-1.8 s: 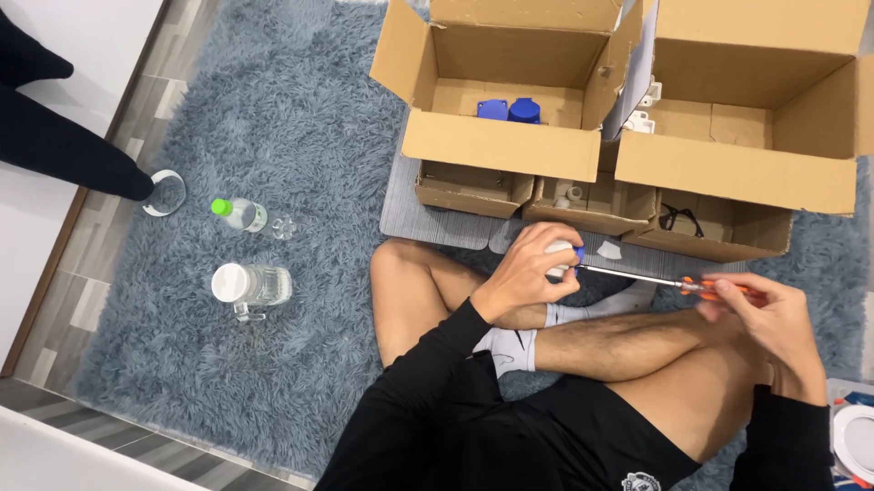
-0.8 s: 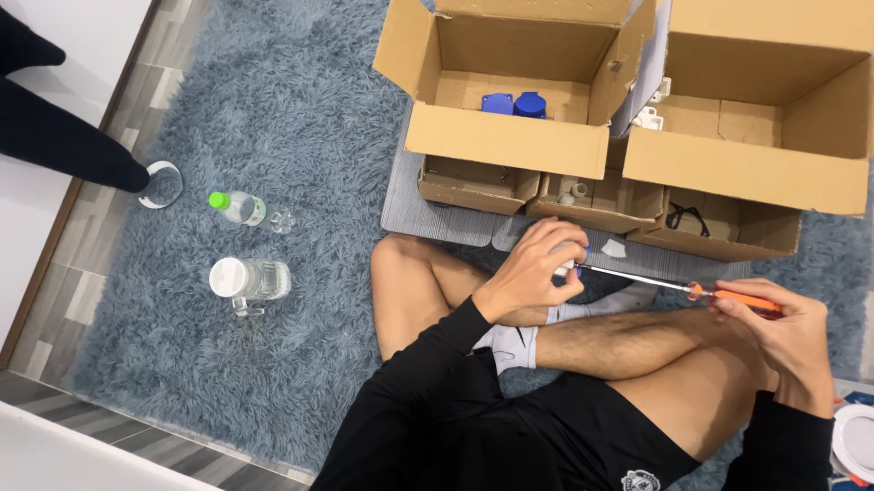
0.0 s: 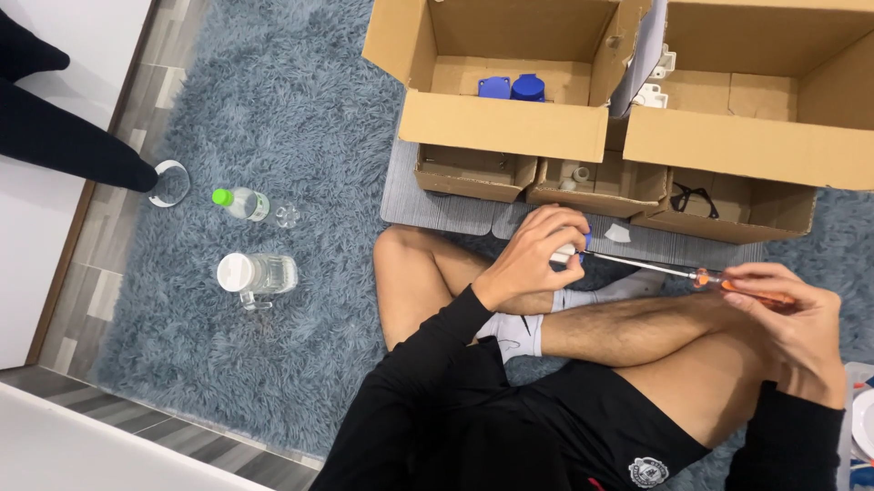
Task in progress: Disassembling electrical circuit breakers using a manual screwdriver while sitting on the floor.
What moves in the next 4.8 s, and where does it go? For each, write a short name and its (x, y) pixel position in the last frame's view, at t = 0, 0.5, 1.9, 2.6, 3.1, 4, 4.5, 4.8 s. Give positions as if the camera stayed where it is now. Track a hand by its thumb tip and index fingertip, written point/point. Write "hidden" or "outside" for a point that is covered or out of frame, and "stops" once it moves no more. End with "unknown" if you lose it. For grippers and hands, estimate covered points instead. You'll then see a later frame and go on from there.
left hand: (574, 257)/(575, 251) (573, 259)/(574, 253) (576, 257)/(576, 253) (582, 256)/(581, 251) (586, 247)/(591, 240) (582, 260)/(576, 215) (574, 257)/(587, 229) (576, 265)/(578, 249)
right hand: (730, 303)/(736, 281) (745, 281)/(738, 264) (713, 296)/(711, 279) (726, 307)/(732, 287) (748, 313)/(754, 300) (751, 311)/(753, 292) (764, 307)/(760, 295) (755, 308)/(753, 295)

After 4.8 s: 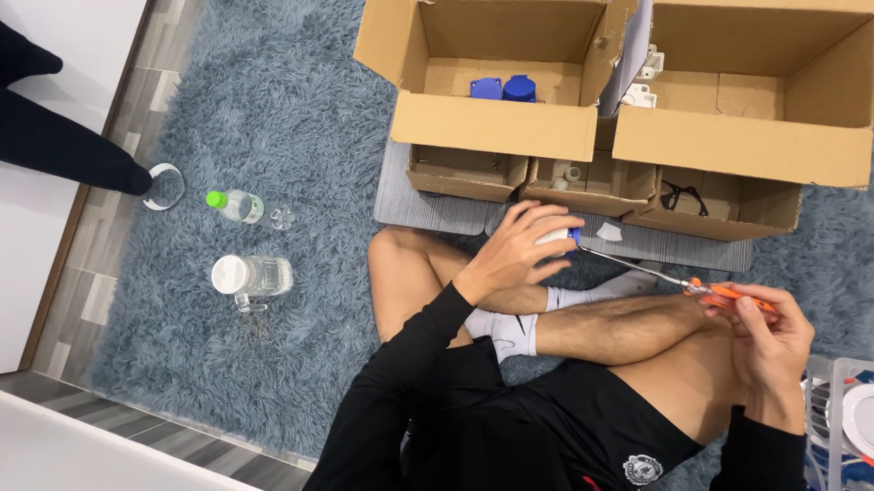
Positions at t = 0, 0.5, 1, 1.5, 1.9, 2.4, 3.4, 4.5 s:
right hand: (745, 303)/(743, 290) (805, 298)/(799, 288) (740, 285)/(728, 278) (713, 291)/(710, 274) (728, 272)/(705, 275) (720, 274)/(700, 275) (704, 305)/(713, 274) (726, 278)/(706, 275)

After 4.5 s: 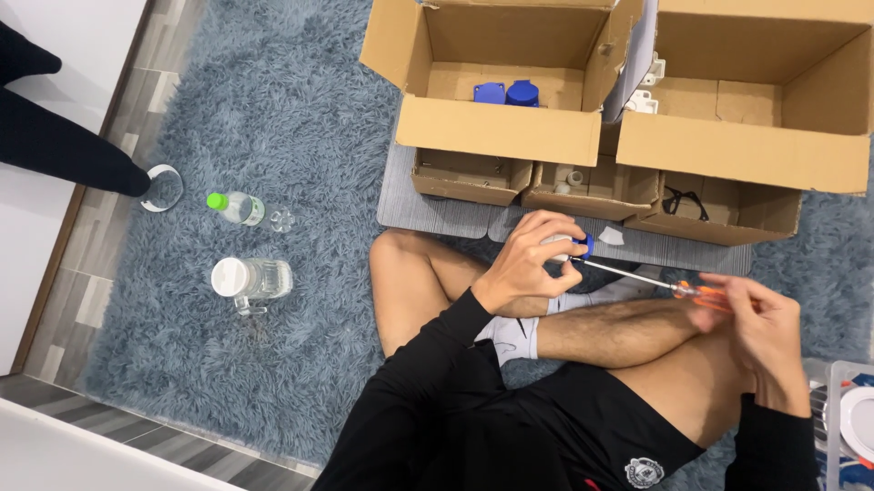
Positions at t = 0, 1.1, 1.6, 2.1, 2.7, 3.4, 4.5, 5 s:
orange-handled screwdriver: (671, 286) (673, 285) (678, 286) (690, 290) (691, 305) (703, 305) (676, 291) (667, 288)
left hand: (567, 261)/(578, 255) (569, 262)/(580, 255) (570, 263)/(580, 254) (580, 259)/(586, 251) (592, 279)/(603, 265) (495, 176)/(479, 182) (567, 267)/(577, 236) (567, 261)/(571, 249)
right hand: (729, 282)/(708, 279) (714, 294)/(710, 284) (726, 289)/(717, 285) (739, 304)/(733, 297) (744, 316)/(731, 309) (762, 323)/(745, 311) (735, 313)/(734, 302) (728, 306)/(726, 298)

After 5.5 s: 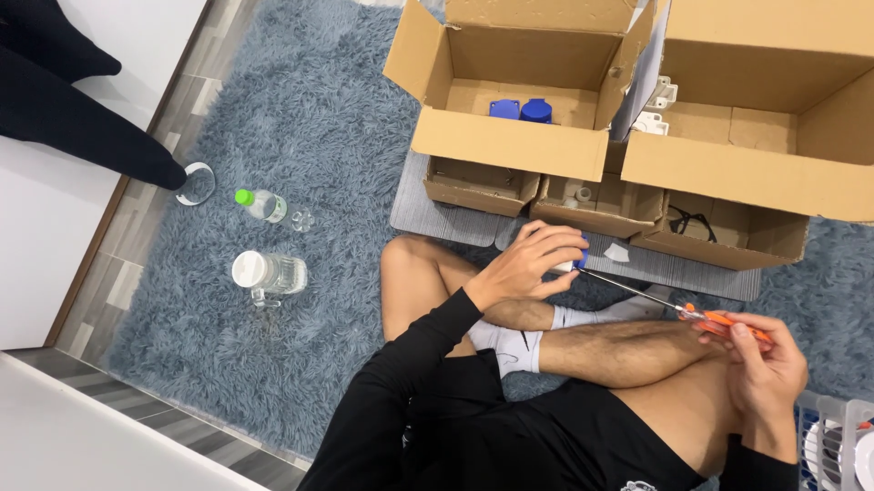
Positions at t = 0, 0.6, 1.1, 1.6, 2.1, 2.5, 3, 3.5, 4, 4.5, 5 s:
orange-handled screwdriver: (677, 308) (677, 303) (673, 300) (673, 301) (670, 302) (668, 305) (669, 302) (672, 298) (681, 293) (701, 306) (694, 347)
left hand: (573, 274)/(582, 258) (572, 276)/(586, 261) (571, 277)/(587, 264) (571, 276)/(587, 261) (568, 274)/(586, 260) (570, 273)/(584, 263) (572, 272)/(584, 264) (572, 271)/(585, 262) (576, 271)/(587, 262) (587, 272)/(590, 258) (552, 250)/(556, 244)
right hand: (740, 329)/(737, 318) (743, 309)/(723, 312) (709, 331)/(718, 311) (719, 322)/(725, 303) (712, 315)/(716, 301) (720, 301)/(706, 307) (724, 296)/(704, 304) (721, 316)/(714, 299) (722, 324)/(728, 300) (750, 324)/(747, 311) (744, 366)/(736, 355)

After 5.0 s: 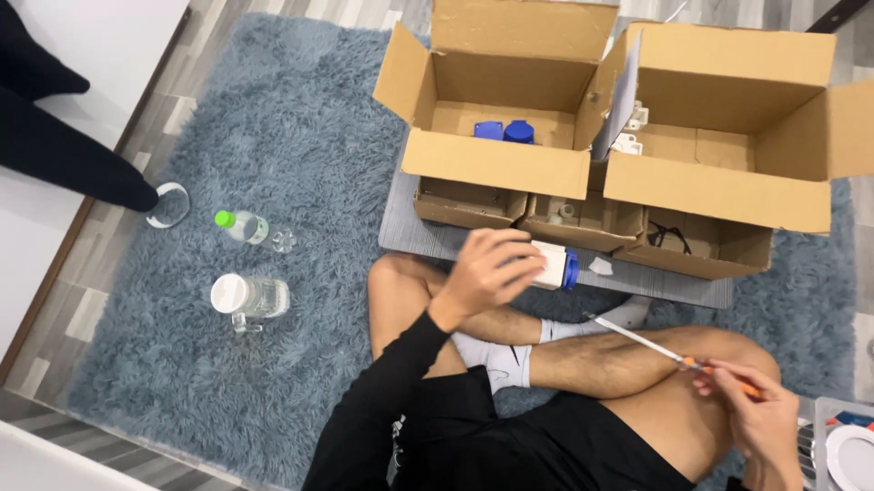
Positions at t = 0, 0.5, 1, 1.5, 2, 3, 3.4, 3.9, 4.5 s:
orange-handled screwdriver: (677, 357) (640, 348) (618, 344) (594, 364) (579, 381) (586, 408) stops
blue socket head with black terminal block: (571, 270) (571, 270) (571, 269) (570, 279) (556, 276) (540, 341) (547, 354) (521, 330) (522, 334)
left hand: (539, 266)/(543, 261) (503, 220)/(501, 211) (563, 293)/(584, 262) (557, 303)/(582, 275) (563, 304)/(574, 272) (553, 372)/(546, 343) (557, 382)/(554, 354) (536, 352)/(517, 330) (540, 358)/(518, 328)
right hand: (720, 375)/(712, 364) (650, 354)/(650, 343) (620, 349)/(613, 335) (574, 371)/(574, 361) (554, 388)/(553, 373) (570, 340)/(567, 315) (568, 348)/(561, 332) (709, 303)/(707, 288) (609, 320)/(610, 318)

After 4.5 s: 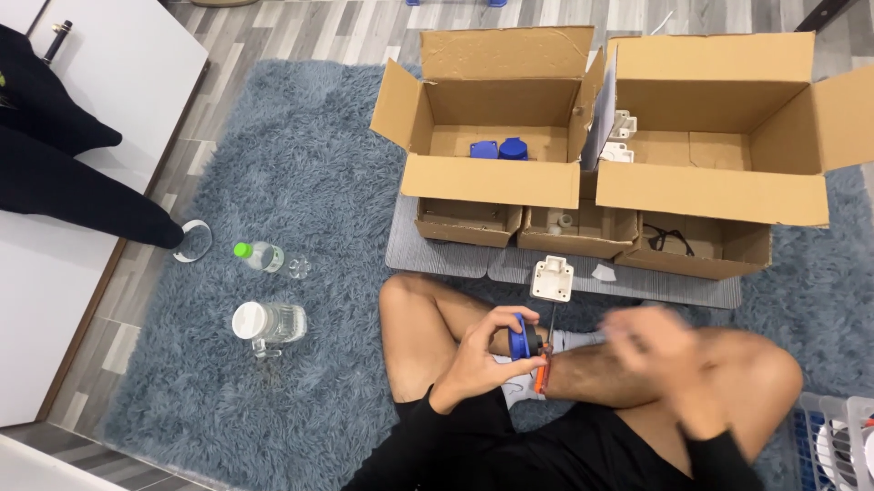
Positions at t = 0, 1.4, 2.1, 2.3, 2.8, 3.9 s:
orange-handled screwdriver: (546, 353) (595, 373) (569, 315) (531, 319) (501, 352) (473, 436)
blue socket head with black terminal block: (523, 340) (487, 297) (494, 288) (497, 290) (501, 297) (509, 309)
left hand: (542, 362)/(519, 334) (465, 287)/(484, 279) (481, 277)/(493, 269) (481, 276)/(500, 272) (492, 284)/(508, 280) (500, 280)/(517, 288)
right hand: (612, 323)/(612, 321) (624, 404)/(598, 373) (647, 372)/(657, 347) (645, 370)/(659, 349) (650, 367)/(661, 347) (646, 365)/(652, 353)

